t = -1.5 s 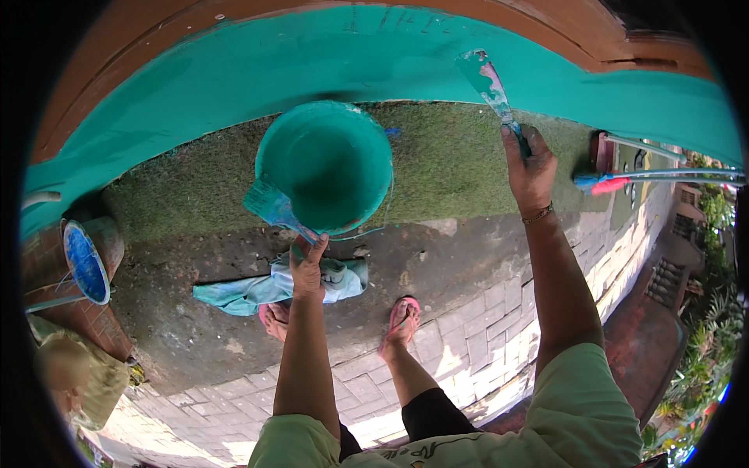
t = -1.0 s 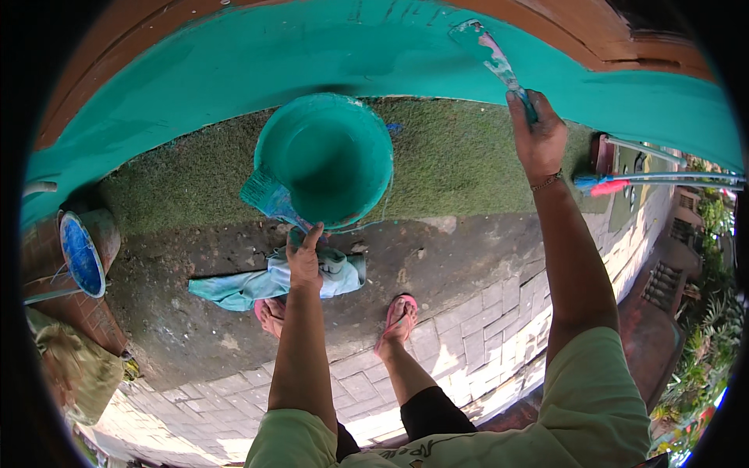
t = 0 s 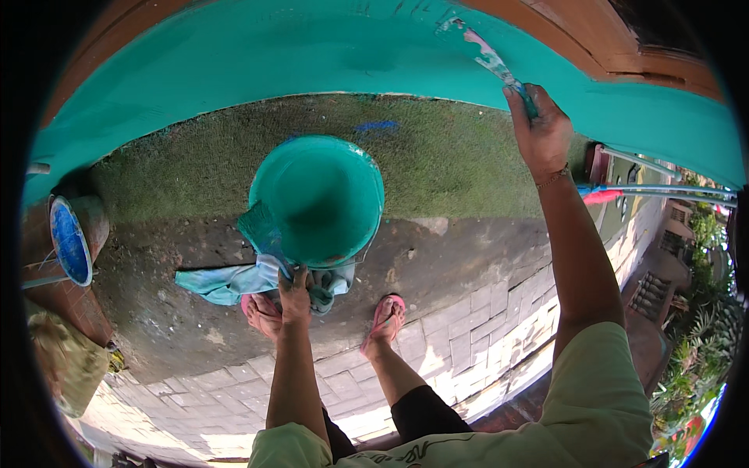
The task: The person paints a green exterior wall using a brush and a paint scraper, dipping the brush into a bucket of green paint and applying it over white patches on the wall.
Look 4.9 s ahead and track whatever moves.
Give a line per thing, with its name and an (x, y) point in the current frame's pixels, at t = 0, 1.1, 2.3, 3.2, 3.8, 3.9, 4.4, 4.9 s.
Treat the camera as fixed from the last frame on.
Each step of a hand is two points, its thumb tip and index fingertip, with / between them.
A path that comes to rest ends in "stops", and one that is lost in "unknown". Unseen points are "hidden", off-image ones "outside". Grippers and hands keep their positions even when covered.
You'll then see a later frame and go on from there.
blue-handled paintbrush: (266, 239) (277, 234) (286, 232) stops
paint-stained scraper: (497, 66) (450, 145) (305, 85) (337, 105) (501, 113) (497, 104) (476, 113) (478, 110)
right hand: (508, 89)/(519, 82) (435, 177)/(445, 155) (304, 64)/(298, 75) (342, 63)/(348, 55) (499, 90)/(508, 79) (497, 80)/(506, 67) (466, 76)/(472, 66) (469, 67)/(470, 66)

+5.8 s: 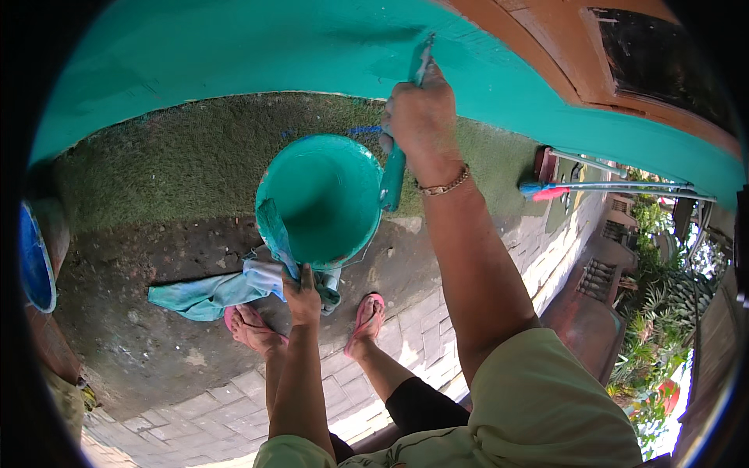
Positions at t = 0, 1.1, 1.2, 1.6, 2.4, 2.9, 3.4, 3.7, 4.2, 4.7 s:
blue-handled paintbrush: (277, 234) (289, 230) (288, 229) (282, 231) (293, 230) (293, 230) (278, 232) (281, 231) (279, 232) hidden
paint-stained scraper: (406, 123) (444, 160) (485, 151) (446, 133) (448, 109) (434, 139) (467, 127) (466, 118) (440, 116) (433, 169)
right hand: (412, 72)/(418, 56) (445, 131)/(442, 133) (485, 127)/(486, 126) (453, 112)/(455, 95) (447, 72)/(447, 74) (431, 108)/(432, 101) (469, 101)/(464, 99) (466, 82)/(462, 73) (437, 82)/(435, 76) (427, 148)/(424, 152)

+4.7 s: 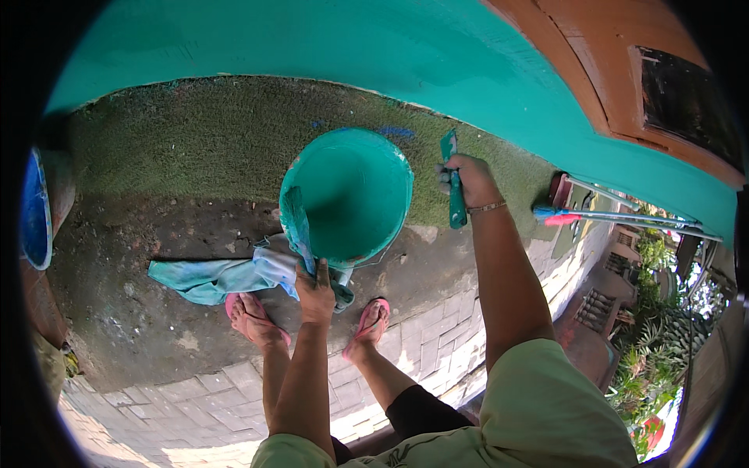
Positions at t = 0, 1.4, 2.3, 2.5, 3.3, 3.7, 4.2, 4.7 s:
blue-handled paintbrush: hidden (363, 209) (355, 187) (374, 215) (379, 229) (494, 107) (520, 109) (450, 117)
left hand: (322, 259)/(320, 255) (333, 330)/(317, 338) (348, 319)/(332, 323) (345, 318)/(330, 322) (320, 305)/(311, 312) stops
right hand: (448, 158)/(445, 161) (374, 233)/(379, 228) (377, 211)/(383, 199) (400, 243)/(403, 229) (401, 260)/(398, 251) (497, 151)/(514, 123) (490, 145)/(519, 129) (451, 153)/(461, 133)

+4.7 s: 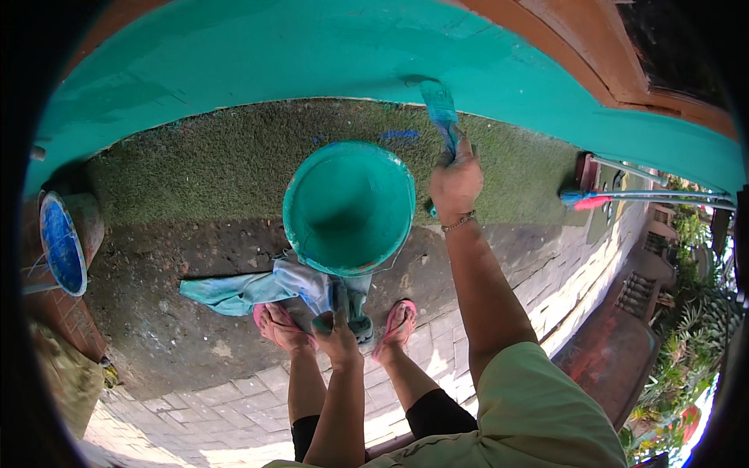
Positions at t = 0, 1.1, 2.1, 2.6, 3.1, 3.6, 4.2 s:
blue-handled paintbrush: (442, 113) (500, 118) (449, 90) (436, 78) (402, 55) (373, 45) (308, 76)
right hand: (449, 151)/(456, 128) (468, 156)/(493, 136) (431, 129)/(457, 109) (404, 127)/(434, 101) (375, 113)/(401, 83) (354, 104)/(376, 70) (310, 132)/(319, 92)

